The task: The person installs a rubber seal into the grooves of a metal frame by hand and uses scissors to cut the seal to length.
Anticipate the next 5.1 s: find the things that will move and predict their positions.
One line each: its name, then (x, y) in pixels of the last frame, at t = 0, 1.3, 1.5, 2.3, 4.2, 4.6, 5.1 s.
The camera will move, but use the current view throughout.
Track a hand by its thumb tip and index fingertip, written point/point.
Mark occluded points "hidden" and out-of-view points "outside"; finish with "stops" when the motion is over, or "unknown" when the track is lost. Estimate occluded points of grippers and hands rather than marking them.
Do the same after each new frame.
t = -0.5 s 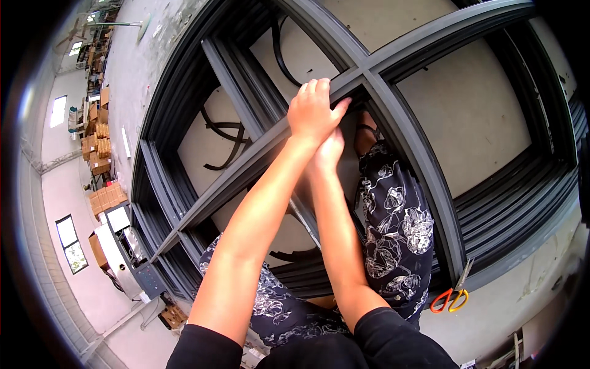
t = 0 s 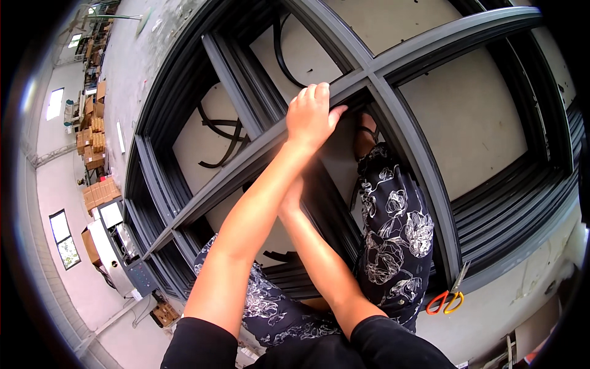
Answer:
long black rubber seal strip: (339, 120) (294, 148) (287, 157) (255, 205) (258, 193) (242, 204) (212, 207)
left hand: (345, 106)/(325, 85) (292, 156)/(260, 131) (283, 166)/(256, 138) (296, 164)/(265, 132) (337, 113)/(319, 99) (247, 246)/(225, 225) (206, 224)/(196, 216)
right hand: (289, 165)/(279, 155) (241, 220)/(242, 216) (242, 218)/(242, 215) (243, 216)/(243, 211) (246, 212)/(247, 210) (232, 207)/(228, 201) (268, 194)/(272, 186)

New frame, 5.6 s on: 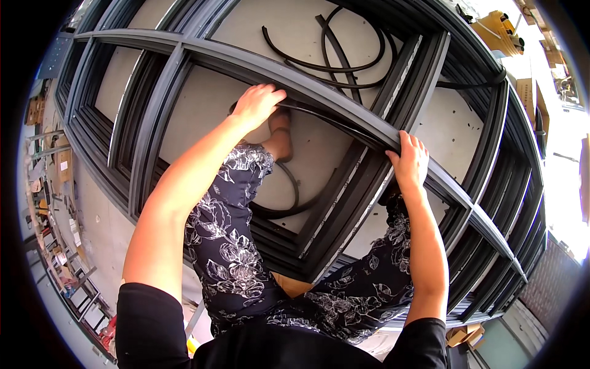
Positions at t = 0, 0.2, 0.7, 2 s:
left hand: (273, 106)/(280, 95) (278, 104)/(281, 94) (280, 106)/(280, 97) (288, 102)/(280, 99)
right hand: (392, 152)/(403, 134) (391, 153)/(403, 135) (385, 149)/(397, 134) (349, 122)/(367, 118)

